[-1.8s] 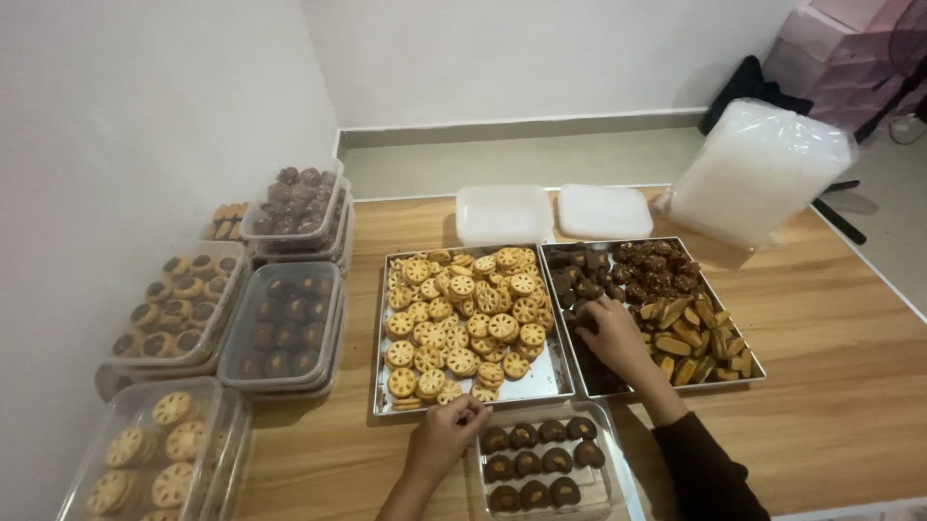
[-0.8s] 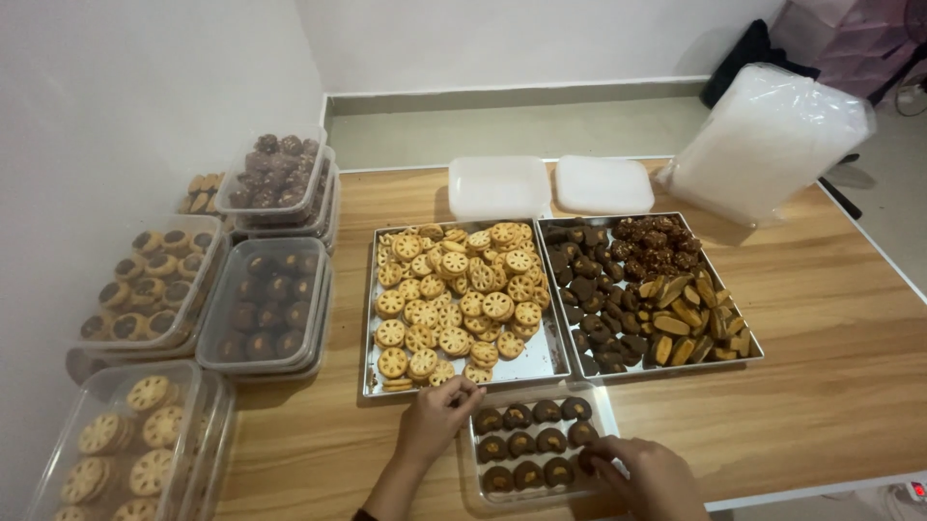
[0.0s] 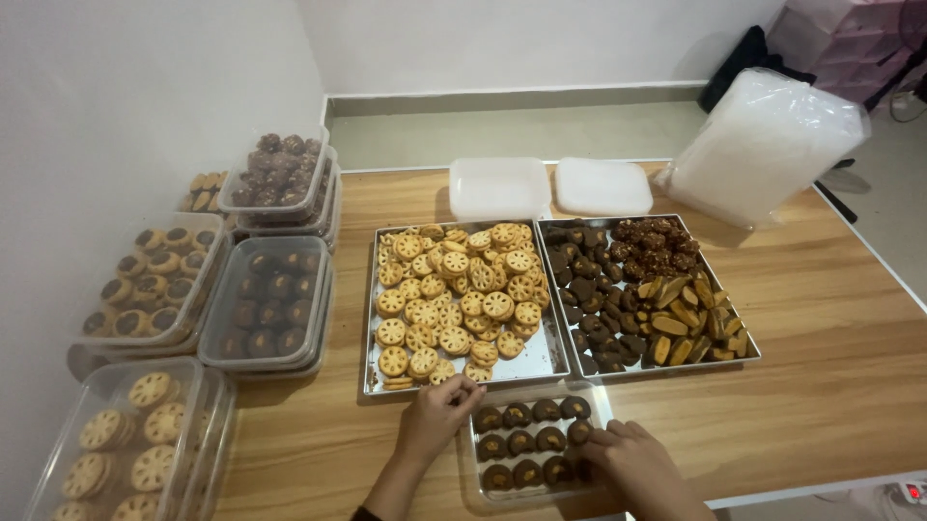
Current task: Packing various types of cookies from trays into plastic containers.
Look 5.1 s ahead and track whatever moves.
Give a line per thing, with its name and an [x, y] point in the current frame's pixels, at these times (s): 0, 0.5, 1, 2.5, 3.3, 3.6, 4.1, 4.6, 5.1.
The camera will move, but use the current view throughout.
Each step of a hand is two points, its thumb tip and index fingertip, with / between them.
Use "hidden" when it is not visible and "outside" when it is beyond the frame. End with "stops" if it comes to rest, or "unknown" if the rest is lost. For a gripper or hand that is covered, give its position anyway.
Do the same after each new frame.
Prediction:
right hand: [605, 474]/[574, 454] [596, 464]/[586, 450] [591, 443]/[574, 426] [594, 423]/[570, 408] [561, 473]/[547, 453] [554, 479]/[544, 467] [573, 473]/[557, 460] [587, 469]/[574, 456] [584, 463]/[576, 457]

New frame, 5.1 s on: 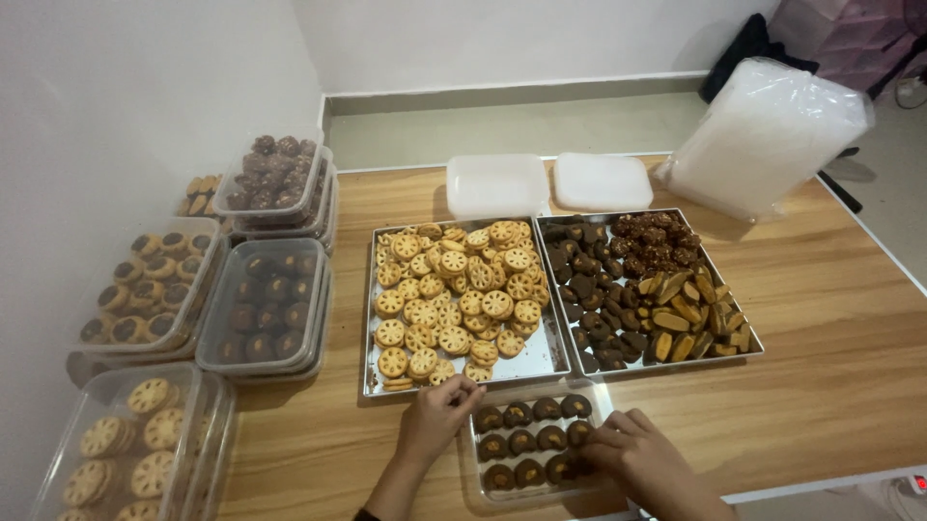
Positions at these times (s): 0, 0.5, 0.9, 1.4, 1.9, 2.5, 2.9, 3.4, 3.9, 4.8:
round chocolate cookie with almond: hidden hidden hidden hidden hidden [601, 291] [597, 296] [598, 295] [573, 399] [571, 401]
right hand: [587, 460]/[579, 454] [586, 449]/[574, 429] [589, 442]/[575, 430] [598, 438]/[587, 413] [658, 357]/[653, 341] [584, 304]/[594, 286] [586, 308]/[588, 292] [600, 301]/[601, 293] [576, 401]/[578, 409] [593, 407]/[566, 393]

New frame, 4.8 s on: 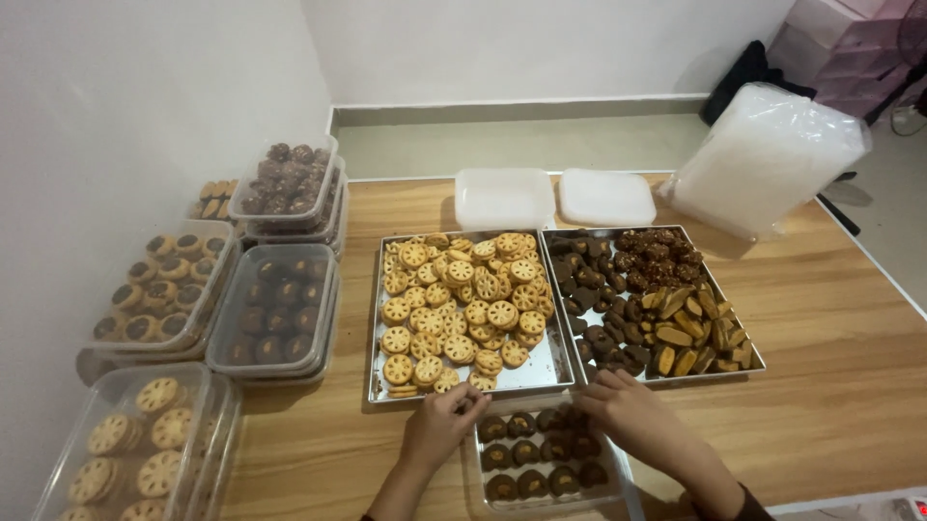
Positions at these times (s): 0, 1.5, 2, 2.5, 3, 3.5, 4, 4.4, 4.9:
right hand: [596, 420]/[570, 405] [586, 422]/[575, 395] [577, 424]/[573, 404] [595, 458]/[578, 446] [599, 435]/[586, 409] [571, 424]/[573, 403] [570, 422]/[576, 398] [573, 424]/[573, 400] [602, 425]/[565, 401]

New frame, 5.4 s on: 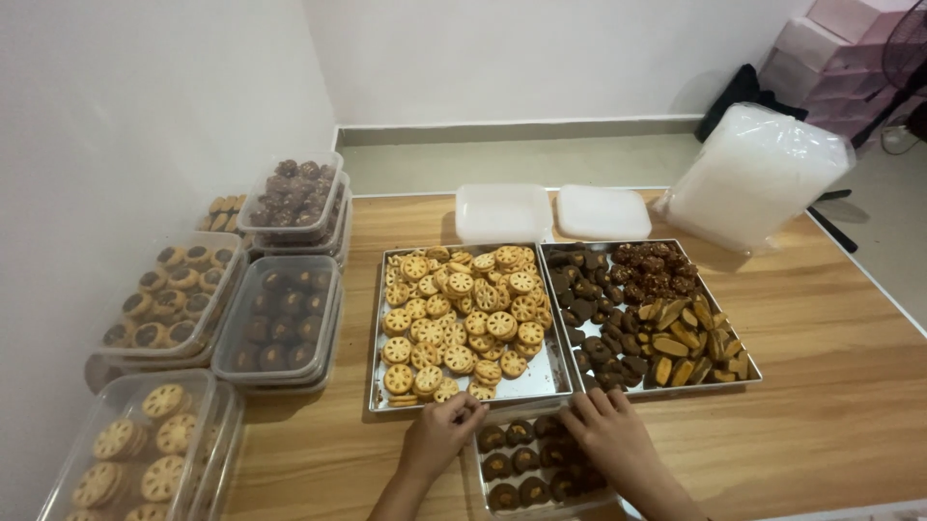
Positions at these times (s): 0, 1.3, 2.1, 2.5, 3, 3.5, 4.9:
round chocolate cookie with almond: hidden hidden hidden hidden [636, 364] [631, 350] [647, 342]
right hand: [592, 441]/[563, 409] [587, 432]/[586, 406] [591, 433]/[584, 405] [663, 368]/[658, 351] [645, 373]/[638, 363] [630, 363]/[624, 362] [650, 353]/[647, 337]

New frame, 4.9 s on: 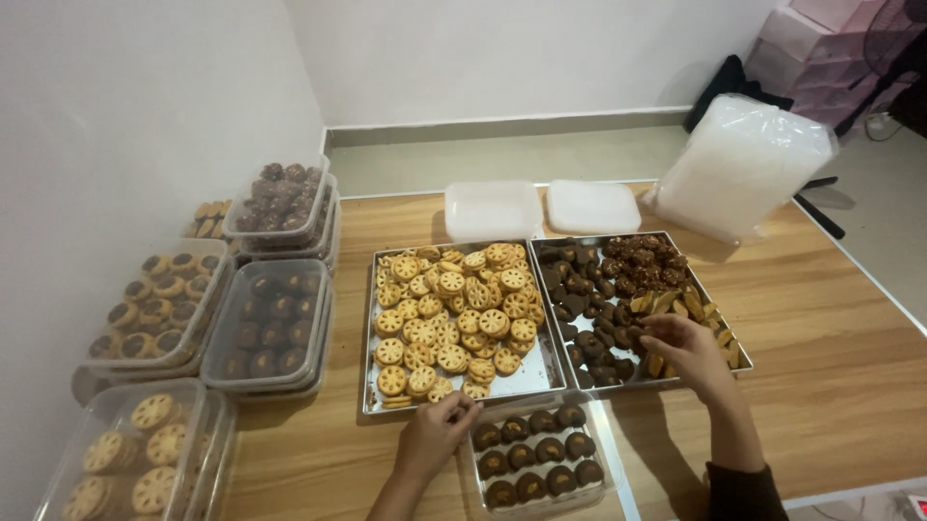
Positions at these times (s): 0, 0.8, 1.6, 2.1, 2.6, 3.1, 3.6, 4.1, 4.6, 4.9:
round chocolate cookie with almond: [640, 334] [558, 405] [544, 417] [542, 419] [542, 419] [552, 424] [542, 422] stops
left hand: [479, 410]/[472, 422] [479, 409]/[474, 419] [480, 410]/[476, 422] [481, 409]/[472, 423] [480, 409]/[474, 421] [498, 435]/[499, 406] [532, 476]/[527, 430] [529, 448]/[515, 438] [524, 440]/[511, 436] [523, 437]/[511, 436]
right hand: [644, 345]/[641, 329] [559, 419]/[555, 406] [549, 409]/[549, 404] [550, 435]/[550, 409] [547, 430]/[555, 413] [554, 440]/[555, 418] [542, 465]/[543, 445] [557, 454]/[551, 417] [557, 460]/[538, 416] [553, 460]/[537, 422]

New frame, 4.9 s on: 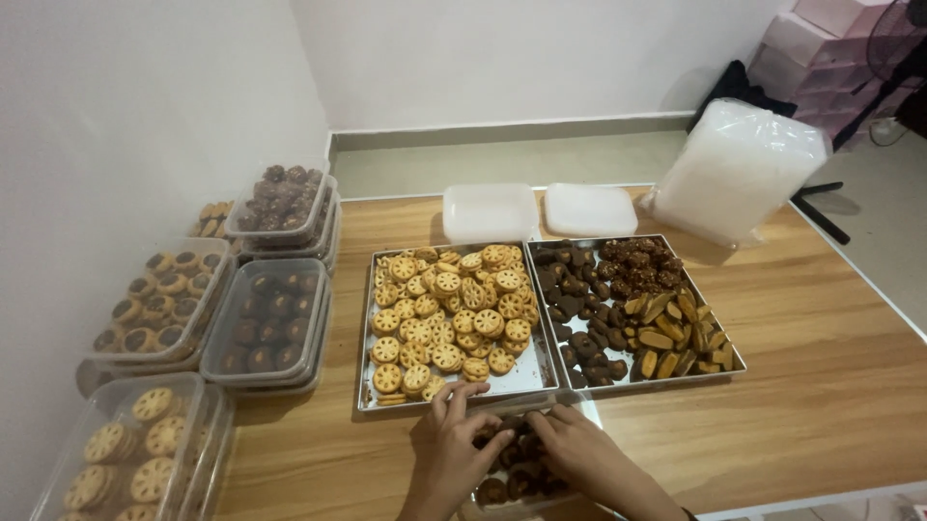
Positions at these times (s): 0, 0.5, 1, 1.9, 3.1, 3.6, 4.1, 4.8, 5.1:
left hand: [513, 434]/[502, 433] [549, 446]/[532, 451] [541, 447]/[524, 448] [519, 472]/[509, 444] [516, 457]/[502, 431] [469, 440]/[485, 406] [461, 434]/[454, 441] [459, 422]/[456, 422] [459, 420]/[454, 422]
right hand: [545, 458]/[530, 420] [588, 451]/[584, 400] [584, 453]/[584, 422] [548, 461]/[527, 418] [551, 464]/[537, 416] [588, 462]/[597, 432] [624, 434]/[623, 430] [651, 377]/[652, 365] [610, 315]/[606, 306]

